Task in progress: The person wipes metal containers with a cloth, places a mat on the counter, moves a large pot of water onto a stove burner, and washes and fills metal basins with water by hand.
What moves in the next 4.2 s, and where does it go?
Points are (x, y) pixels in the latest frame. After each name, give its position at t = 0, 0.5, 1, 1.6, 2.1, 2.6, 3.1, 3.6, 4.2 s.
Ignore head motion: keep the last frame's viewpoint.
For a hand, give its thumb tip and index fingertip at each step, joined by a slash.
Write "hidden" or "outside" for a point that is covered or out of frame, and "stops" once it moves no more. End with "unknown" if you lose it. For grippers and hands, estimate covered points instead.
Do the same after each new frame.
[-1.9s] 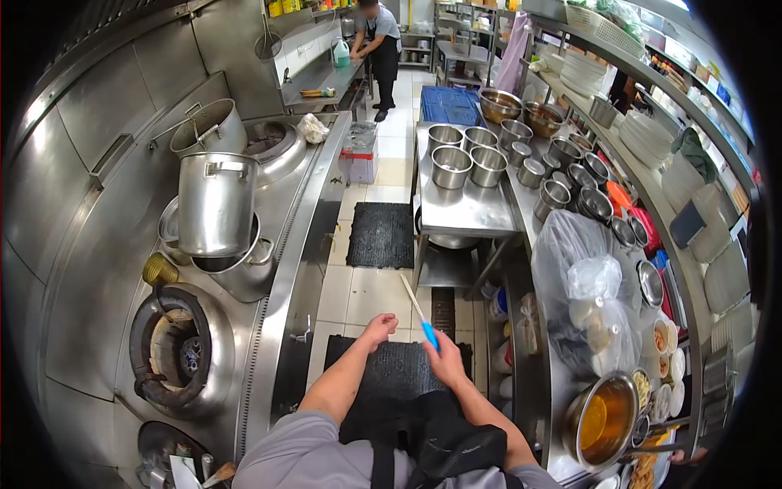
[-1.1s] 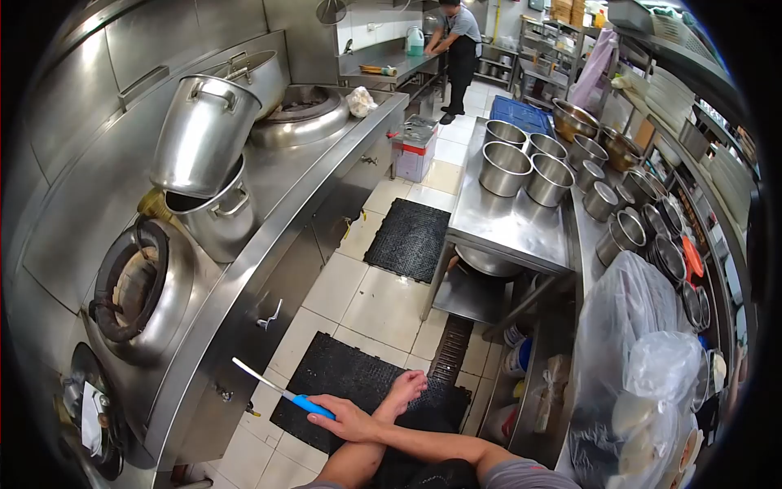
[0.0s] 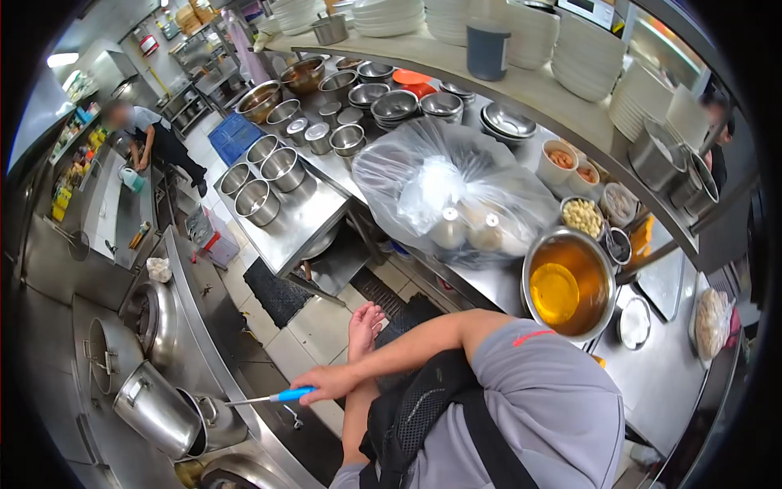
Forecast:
blue long-neck lighter: (281, 396) (361, 280) (433, 304) (381, 323) (468, 412) (455, 396) (427, 337) (368, 296) hidden
left hand: (369, 306)/(369, 305) (363, 313)/(362, 311) (337, 391)/(339, 396) (287, 280)/(284, 282) (309, 382)/(309, 384) (323, 328)/(324, 318) (294, 373)/(293, 374) (291, 376)/(285, 372) (307, 441)/(300, 442)
right hand: (305, 403)/(296, 396) (373, 293)/(375, 277) (432, 314)/(442, 306) (380, 334)/(389, 328) (458, 414)/(461, 421) (448, 400)/(453, 402) (416, 340)/(425, 341) (369, 303)/(375, 300) (391, 318)/(397, 313)

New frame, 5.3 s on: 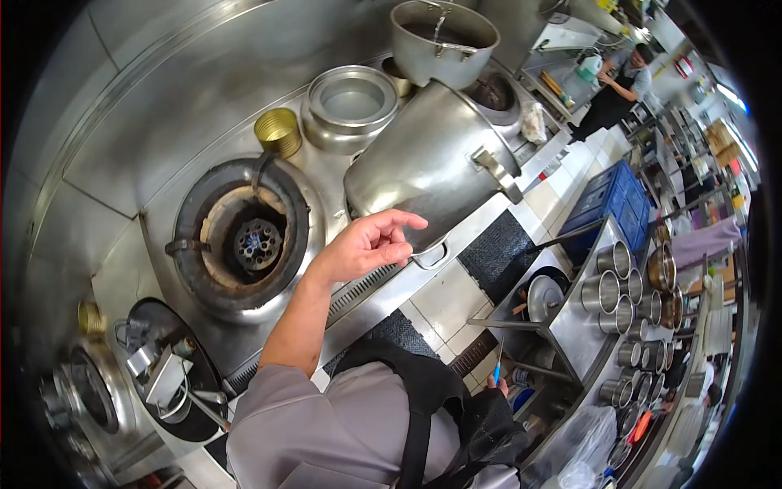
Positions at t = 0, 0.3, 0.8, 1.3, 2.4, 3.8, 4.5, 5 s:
blue long-neck lighter: (497, 369) (495, 386) (586, 412) (596, 448) hidden hidden hidden hidden
left hand: (410, 252)/(422, 226) (481, 303)/(499, 278) (543, 363)/(552, 351) (531, 368)/(537, 360) (530, 443)/(536, 435) (520, 456)/(528, 446) (515, 452)/(522, 443) (506, 432)/(495, 445)
right hand: (490, 375)/(491, 378) (488, 393)/(489, 396) (583, 423)/(582, 413) (594, 457)/(594, 445) unknown

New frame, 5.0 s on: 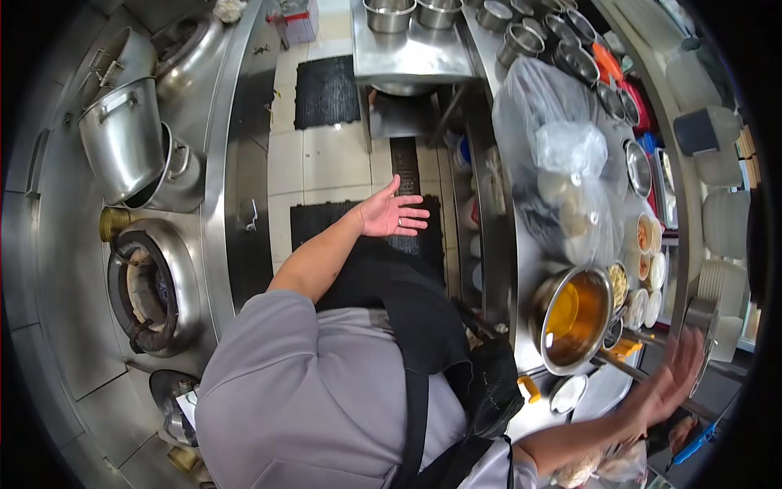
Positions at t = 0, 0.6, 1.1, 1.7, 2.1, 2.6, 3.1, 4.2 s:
left hand: (398, 181)/(424, 205) (372, 203)/(397, 236) (308, 161)/(342, 190) (291, 134)/(320, 153) (319, 131)/(325, 148) (257, 165)/(264, 184) (248, 63)/(261, 73) (229, 26)/(227, 36)
right hand: (676, 365)/(702, 341) (458, 273)/(420, 263) (393, 219)/(361, 222) (412, 183)/(398, 192) (438, 179)/(432, 187) (423, 187)/(427, 193) (296, 58)/(300, 60) (267, 0)/(267, 4)

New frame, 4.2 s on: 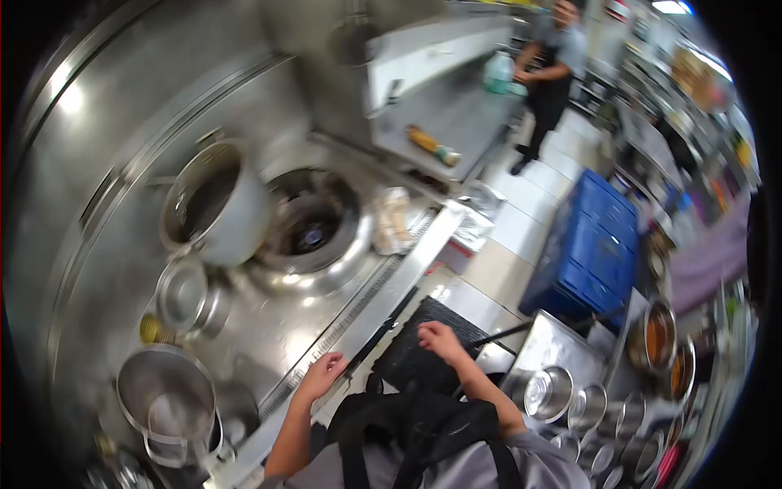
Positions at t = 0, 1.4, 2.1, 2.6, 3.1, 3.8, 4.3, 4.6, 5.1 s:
left hand: (345, 363)/(340, 357) (459, 459)/(495, 457) outside outside outside (487, 479)/(499, 465) (495, 472)/(502, 458) (491, 478)/(503, 460) (485, 485)/(496, 468)
right hand: (421, 330)/(418, 327) (380, 477)/(398, 465) outside outside outside outside outside outside outside

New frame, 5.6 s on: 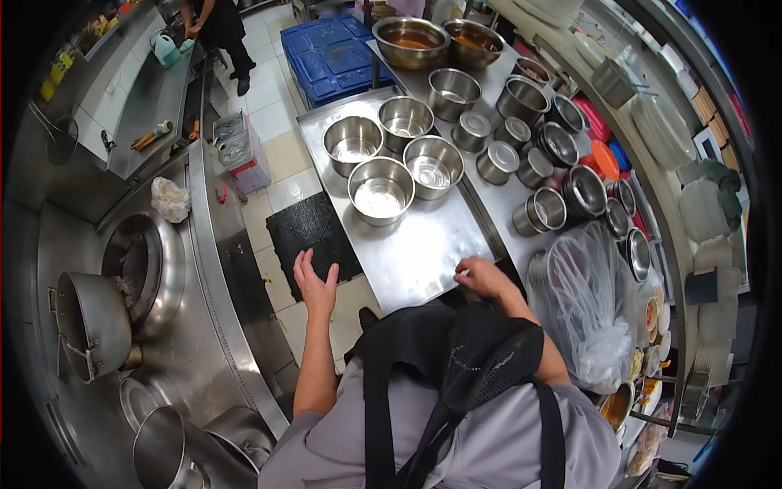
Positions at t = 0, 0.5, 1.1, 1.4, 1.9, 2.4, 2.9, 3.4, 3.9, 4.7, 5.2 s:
green cloth: (723, 189) (723, 189) (723, 189) (720, 174) (705, 155) (715, 164) (674, 186) (655, 227) (652, 283) (608, 305) (540, 378)
small steel canister: (497, 161) (497, 161) (497, 161) (497, 161) (497, 161) (497, 161) (497, 161) (497, 161) (499, 170) (551, 286) (539, 370)
left hand: (334, 267)/(310, 251) (350, 240)/(335, 221) (497, 260)/(501, 245) (458, 298)/(457, 283) (469, 310)/(475, 288) (577, 272)/(584, 244) (695, 224)/(705, 224) (635, 275)/(656, 235) (514, 176)/(524, 144) (558, 272)/(563, 280) (558, 400)/(565, 355)
right hand: (456, 280)/(459, 274) (458, 268)/(458, 266) (642, 238)/(629, 223) (730, 188)/(740, 189) (716, 169)/(721, 166) (727, 198)/(735, 194) (689, 272)/(710, 277) (680, 249)/(682, 234) (667, 267)/(681, 248) (626, 330)/(646, 306) (531, 400)/(546, 381)

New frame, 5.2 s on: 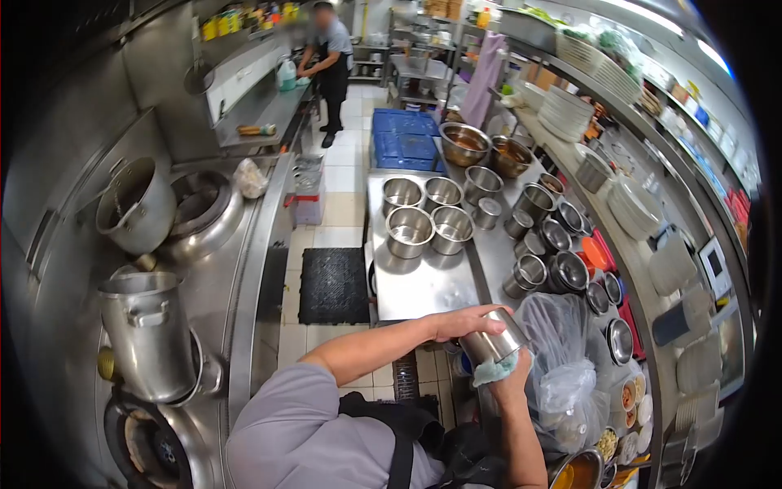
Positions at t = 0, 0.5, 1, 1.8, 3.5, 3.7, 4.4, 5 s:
green cloth: (496, 368) (383, 349) (416, 384) (481, 362) (481, 377) (502, 389) (523, 365) (514, 386)
small steel canister: (492, 339) (355, 308) (379, 340) (484, 331) (487, 338) (494, 355) (506, 338) (528, 351)
left hand: (501, 327)/(513, 314) (339, 324)/(371, 274) (367, 353)/(411, 295) (464, 337)/(493, 294) (499, 321)/(506, 295) (501, 352)/(522, 316) (517, 322)/(525, 316) (526, 358)/(545, 319)
right hand: (482, 356)/(496, 338) (366, 334)/(373, 305) (389, 342)/(393, 312) (477, 333)/(475, 311) (483, 335)/(480, 310) (494, 332)/(487, 311) (517, 344)/(516, 326) (511, 336)/(503, 316)

